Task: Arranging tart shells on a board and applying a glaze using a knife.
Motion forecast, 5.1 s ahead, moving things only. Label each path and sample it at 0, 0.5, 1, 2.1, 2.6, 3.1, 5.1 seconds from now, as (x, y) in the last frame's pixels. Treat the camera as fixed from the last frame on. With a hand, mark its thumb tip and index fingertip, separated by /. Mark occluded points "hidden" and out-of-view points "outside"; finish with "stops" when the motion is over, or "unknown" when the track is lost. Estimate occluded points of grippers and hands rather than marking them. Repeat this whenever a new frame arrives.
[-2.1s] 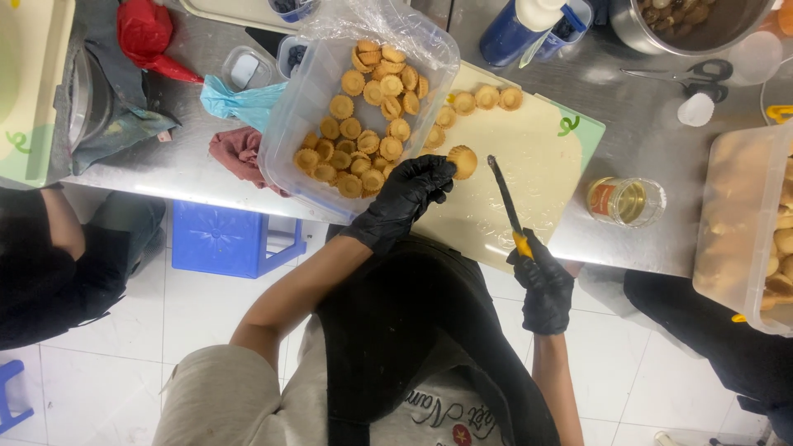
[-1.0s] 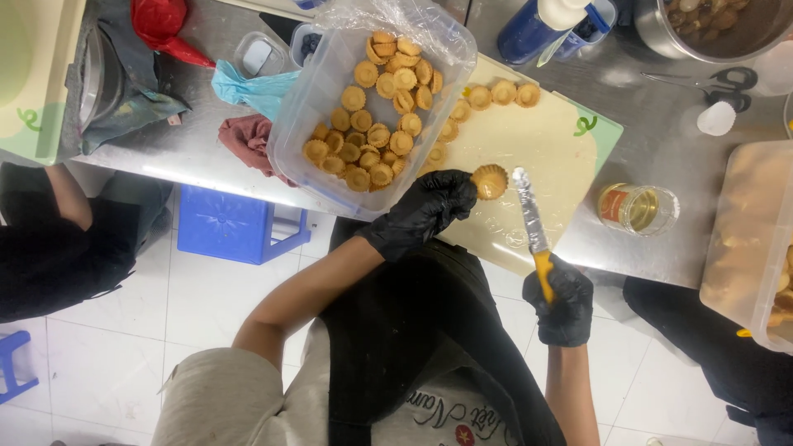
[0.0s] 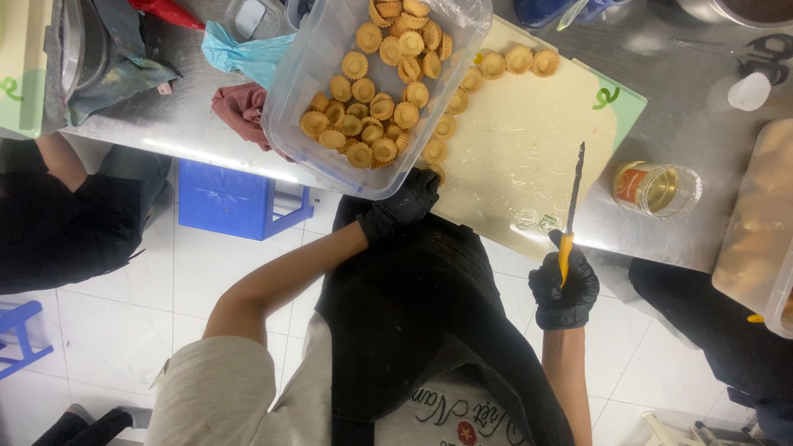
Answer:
yellow-handled knife: (572, 213) (569, 211) (553, 205) (652, 227) (690, 244) (596, 201) (606, 204)
tart shell: hidden hidden hidden (511, 150) (587, 173) (577, 132) (582, 79)
left hand: (435, 198)/(436, 181) (437, 175)/(450, 151) (408, 163)/(417, 139) (496, 153)/(499, 150) (570, 178)/(577, 174) (559, 142)/(566, 138) (511, 75)/(522, 69)
right hand: (577, 254)/(554, 235) (572, 251)/(552, 233) (564, 239)/(545, 224) (651, 256)/(642, 249) (665, 276)/(660, 255) (582, 261)/(606, 243) (589, 246)/(605, 228)

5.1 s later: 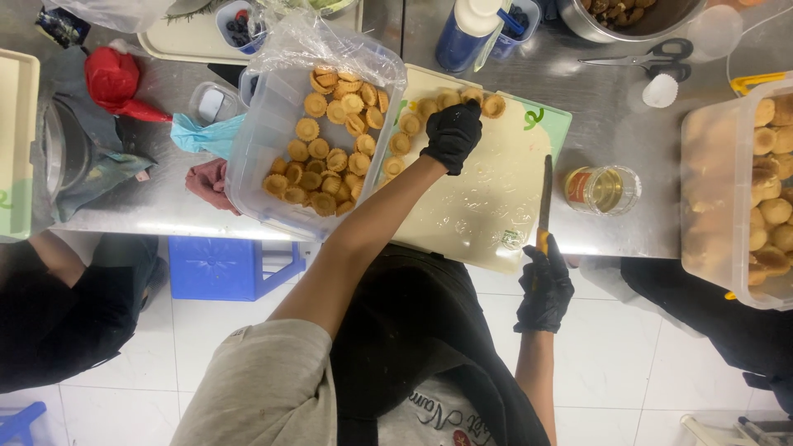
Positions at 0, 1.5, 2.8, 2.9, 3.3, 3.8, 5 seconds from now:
yellow-handled knife: (545, 213) (584, 232) (495, 209) (496, 214) (513, 228) (528, 224) (608, 225)
tart shell: hidden (375, 165) (469, 162) (471, 167) (466, 167) (418, 233) (414, 230)
left hand: (440, 119)/(447, 113) (361, 174)/(357, 157) (458, 173)/(461, 173) (459, 175)/(463, 177) (445, 173)/(450, 169) (413, 247)/(417, 238) (359, 211)/(351, 211)
right hand: (540, 255)/(551, 235) (583, 266)/(578, 258) (508, 268)/(518, 253) (520, 267)/(525, 254) (531, 270)/(541, 263) (526, 274)/(535, 259) (605, 271)/(616, 251)

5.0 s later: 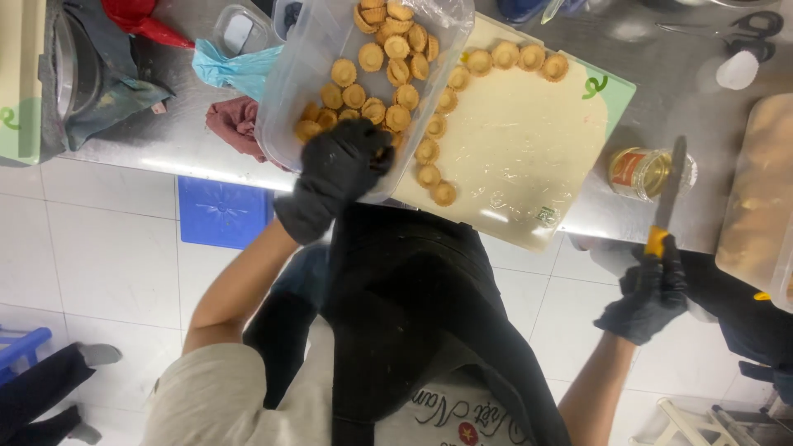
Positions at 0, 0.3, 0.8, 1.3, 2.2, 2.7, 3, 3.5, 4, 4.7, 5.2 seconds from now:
yellow-handled knife: (665, 208) (663, 209) (651, 204) (637, 209) (575, 186) (576, 186) (577, 187) (581, 182) (620, 195) (661, 205) (647, 202)
tart shell: hidden hidden (362, 124) (528, 153) (532, 131) (473, 197) (470, 198) (470, 205) stops
left hand: (394, 162)/(385, 161) (353, 146)/(350, 150) (377, 142)/(372, 125) (491, 158)/(502, 151) (499, 148)/(508, 136) (458, 211)/(470, 201) (457, 206)/(460, 199) (467, 182)/(498, 151) (482, 197)/(511, 163) (371, 131)/(367, 129) (402, 97)/(404, 87)
right hand: (652, 257)/(667, 237) (674, 242)/(676, 227) (654, 231)/(645, 224) (617, 240)/(623, 221) (564, 244)/(582, 228) (579, 246)/(589, 224) (578, 246)/(588, 224) (579, 240)/(590, 219) (612, 250)/(621, 229) (666, 235)/(667, 223) (650, 229)/(648, 219)

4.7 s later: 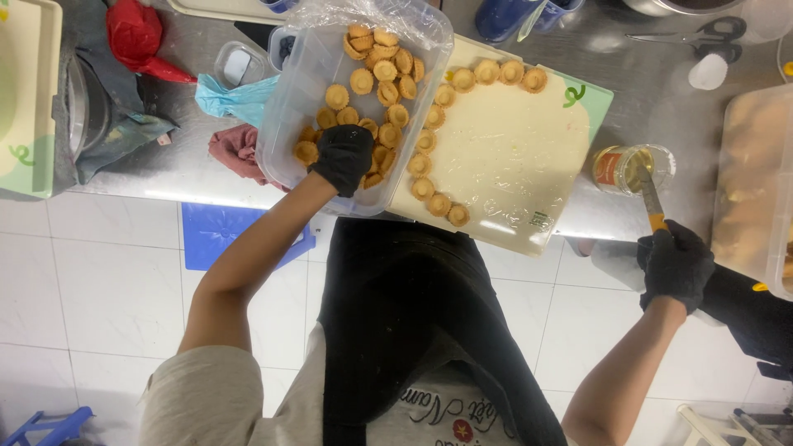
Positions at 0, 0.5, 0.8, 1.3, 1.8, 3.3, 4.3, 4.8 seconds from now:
yellow-handled knife: (652, 202) (638, 200) (635, 198) (571, 189) (552, 172) (610, 193) (630, 189) (633, 193)
tart shell: hidden (395, 117) (463, 110) (524, 121) (516, 118) (558, 84) stops
left hand: (367, 151)/(362, 150) (388, 117)/(390, 108) (438, 127)/(454, 116) (498, 139)/(508, 126) (496, 129)/(502, 125) (552, 106)/(562, 70) (504, 85)/(472, 89) (346, 40)/(344, 35)
right hand: (660, 231)/(660, 219) (643, 226)/(641, 217) (635, 233)/(630, 218) (577, 248)/(592, 226) (552, 241)/(563, 226) (594, 246)/(607, 228) (636, 219)/(640, 203) (648, 212)/(641, 205)

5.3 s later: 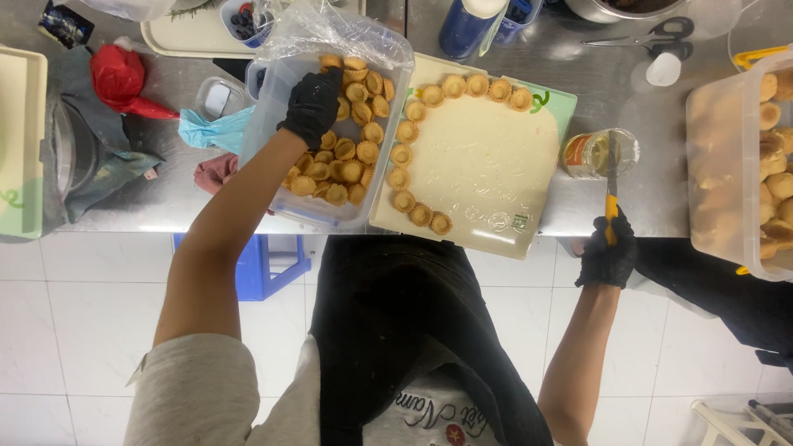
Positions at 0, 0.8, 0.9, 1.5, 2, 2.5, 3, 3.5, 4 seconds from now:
yellow-handled knife: (612, 186) (571, 182) (569, 178) (518, 168) (601, 174) (617, 188) (604, 191) (589, 190) (591, 193)
tart shell: hidden (443, 103) (462, 114) (485, 111) (528, 142) (535, 106) (526, 118) stops
left hand: (328, 91)/(333, 74) (425, 109)/(436, 81) (444, 120)/(453, 94) (467, 125)/(474, 96) (521, 154)/(526, 138) (536, 128)/(536, 127) (522, 155)/(542, 131) (325, 106)/(323, 103) (332, 119)/(327, 117)
right hand: (618, 218)/(612, 206) (574, 222)/(570, 206) (572, 225)/(571, 203) (523, 229)/(530, 216) (581, 233)/(599, 209) (595, 240)/(608, 219) (599, 233)/(611, 213) (595, 209)/(594, 197) (603, 220)/(596, 211)

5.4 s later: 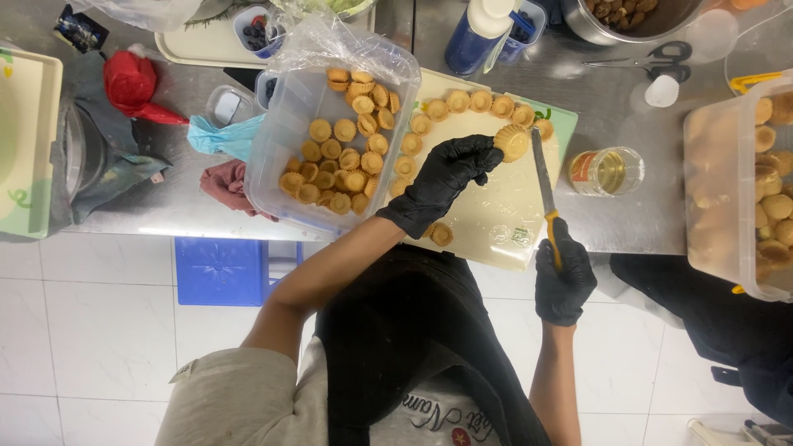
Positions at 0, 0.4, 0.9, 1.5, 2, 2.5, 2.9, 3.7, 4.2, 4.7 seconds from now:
yellow-handled knife: (546, 196) (604, 207) (604, 221) (602, 203) (614, 201) (627, 208) (534, 191) (543, 186) (618, 216) (610, 202)
tart shell: (512, 142) (538, 168) (543, 144) stops
tart shell: hidden hidden hidden hidden hidden hidden (380, 132) (496, 146) (544, 174) (538, 167)
left hand: (493, 159)/(498, 151) (528, 181)/(528, 179) (532, 159)/(529, 157) (469, 205)/(457, 200) (337, 91)/(339, 84) (331, 104)/(329, 99) (364, 138)/(368, 134) (478, 162)/(484, 147) (531, 178)/(528, 179) (520, 185)/(535, 171)
right hand: (541, 247)/(552, 236) (599, 256)/(599, 234) (603, 261)/(598, 247) (614, 220)/(607, 213) (622, 233)/(610, 219) (626, 245)/(614, 227) (554, 239)/(553, 214) (541, 244)/(556, 223) (613, 262)/(612, 247) (616, 230)/(615, 219)

